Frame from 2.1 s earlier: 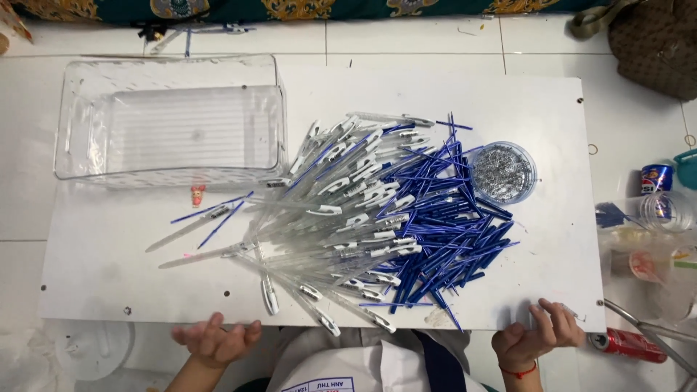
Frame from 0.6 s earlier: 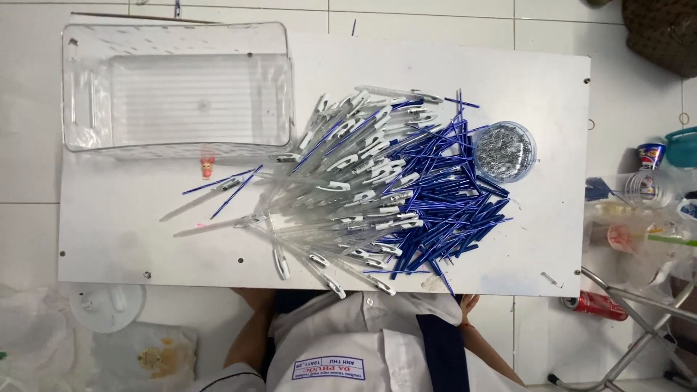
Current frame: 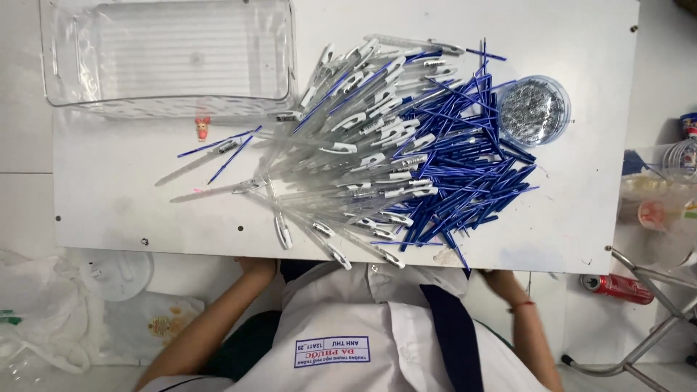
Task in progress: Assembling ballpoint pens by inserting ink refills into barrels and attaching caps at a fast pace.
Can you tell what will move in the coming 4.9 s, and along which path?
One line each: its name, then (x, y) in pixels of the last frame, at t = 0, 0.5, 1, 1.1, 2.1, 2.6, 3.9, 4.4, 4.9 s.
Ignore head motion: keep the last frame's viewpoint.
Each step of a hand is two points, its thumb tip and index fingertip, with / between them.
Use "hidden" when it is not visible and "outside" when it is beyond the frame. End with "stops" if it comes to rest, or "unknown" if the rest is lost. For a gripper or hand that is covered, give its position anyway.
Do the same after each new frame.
clear pen barrel with white clip: hidden hidden hidden hidden hidden (371, 152) (391, 160) (400, 176) (403, 178)
left hand: (292, 255)/(285, 243) (327, 271)/(318, 270) (380, 238)/(382, 222) (390, 216)/(393, 201) (375, 197)/(395, 176) (348, 162)/(379, 146) (382, 161)/(401, 149) (391, 172)/(418, 163) (398, 178)/(427, 164)
right hand: (480, 267)/(489, 250) (510, 242)/(503, 251) (486, 290)/(499, 312) (477, 262)/(487, 264) (535, 196)/(536, 190) (514, 136)/(510, 121) (447, 162)/(447, 151) (448, 181)/(459, 176) (453, 191)/(463, 181)

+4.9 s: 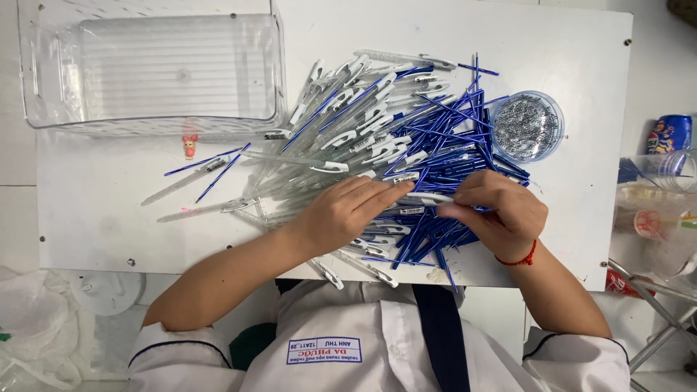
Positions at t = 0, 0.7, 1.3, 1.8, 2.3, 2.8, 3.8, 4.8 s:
clear pen barrel with white clip: (394, 197) (384, 174) (385, 175) (372, 165) (381, 173) (379, 170) (369, 154) (380, 169)
blue ink refill: hidden hidden hidden hidden hidden (493, 154) (469, 146) (443, 168)
left hand: (389, 197)/(418, 184) (375, 188)/(390, 171) (376, 183)/(397, 173) (366, 181)/(381, 160) (372, 182)/(392, 165) (369, 181)/(386, 162) (360, 172)/(374, 152) (369, 175)/(391, 163)
right hand: (445, 210)/(455, 200) (466, 198)/(456, 190) (466, 173)/(457, 168) (474, 177)/(475, 158) (455, 181)/(451, 174) (535, 150)/(532, 150) (515, 148)/(509, 146) (469, 170)/(466, 165)

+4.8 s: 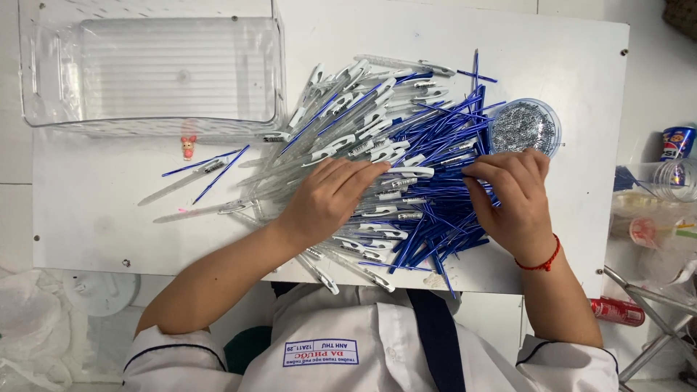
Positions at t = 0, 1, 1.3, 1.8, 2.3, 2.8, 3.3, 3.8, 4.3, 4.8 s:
clear pen barrel with white clip: (378, 172) (378, 175) (379, 177) (382, 179) (382, 188) (383, 194) (384, 205) (384, 198) (389, 201) (186, 73)
left hand: (367, 178)/(389, 165) (369, 180)/(391, 168) (370, 182)/(391, 171) (373, 183)/(396, 173) (373, 191)/(393, 183) (374, 200)/(395, 191) (382, 211)/(396, 202) (383, 203)/(396, 194) (386, 209)/(400, 199) (208, 92)/(219, 67)
right hand: (467, 174)/(464, 169) (472, 175)/(466, 172) (467, 178)/(461, 178) (468, 176)/(458, 177) (450, 204)/(447, 204) (446, 213)/(446, 213) (430, 223)/(426, 223) (439, 217)/(442, 205) (444, 214)/(449, 213) (454, 196)/(449, 180)

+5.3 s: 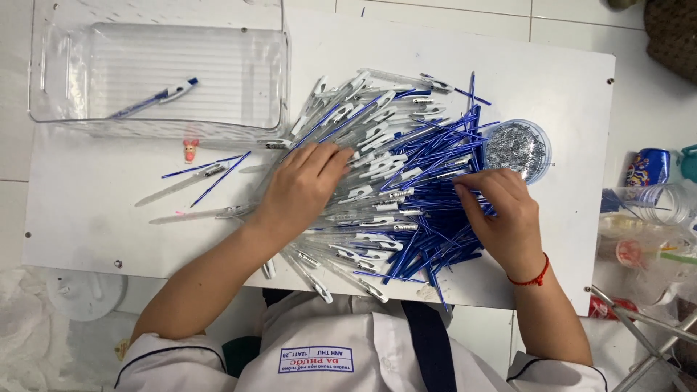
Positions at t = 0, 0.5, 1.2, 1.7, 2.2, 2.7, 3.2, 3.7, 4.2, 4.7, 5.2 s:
clear pen barrel with white clip: hidden (336, 171) (354, 188) (365, 197) (370, 208) (375, 211) (379, 216) (383, 223) (379, 228) (375, 219) (370, 198)
left hand: (347, 166)/(349, 154) (340, 171)/(350, 157) (365, 195)/(382, 186) (376, 202)/(394, 191) (384, 211)/(405, 203) (384, 213)/(409, 208) (388, 221)/(415, 218) (391, 231)/(419, 232) (394, 234)/(410, 239) (387, 223)/(400, 224) (386, 208)/(394, 197)
right hand: (460, 186)/(454, 183) (518, 162)/(519, 150) (505, 163)/(505, 150) (475, 187)/(471, 186) (424, 218)/(417, 211) (425, 215)/(418, 211) (412, 219)/(407, 211) (412, 233)/(415, 226) (404, 242)/(402, 218) (499, 176)/(485, 176) (473, 168)/(463, 164)

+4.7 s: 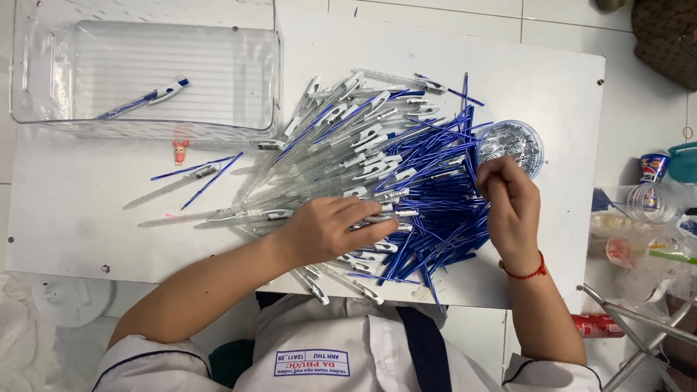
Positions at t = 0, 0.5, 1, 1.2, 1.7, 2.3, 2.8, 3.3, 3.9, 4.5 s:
clear pen barrel with white clip: (368, 221) (364, 199) stops
left hand: (380, 225)/(393, 225) (379, 209)/(387, 198) (377, 204)/(386, 192) (378, 206)/(390, 193) (377, 205)/(393, 195) (364, 198)/(394, 201) (376, 208)/(386, 199) (374, 202)/(389, 196) (372, 203)/(396, 194) (373, 202)/(389, 195)
right hand: (492, 177)/(478, 177) (465, 169)/(456, 165) (470, 177)/(463, 174) (455, 196)/(447, 190) (429, 206)/(423, 200) (483, 187)/(480, 189) (500, 192)/(485, 164) (487, 176)/(477, 171) (467, 186)/(474, 178) (463, 184)/(465, 187)

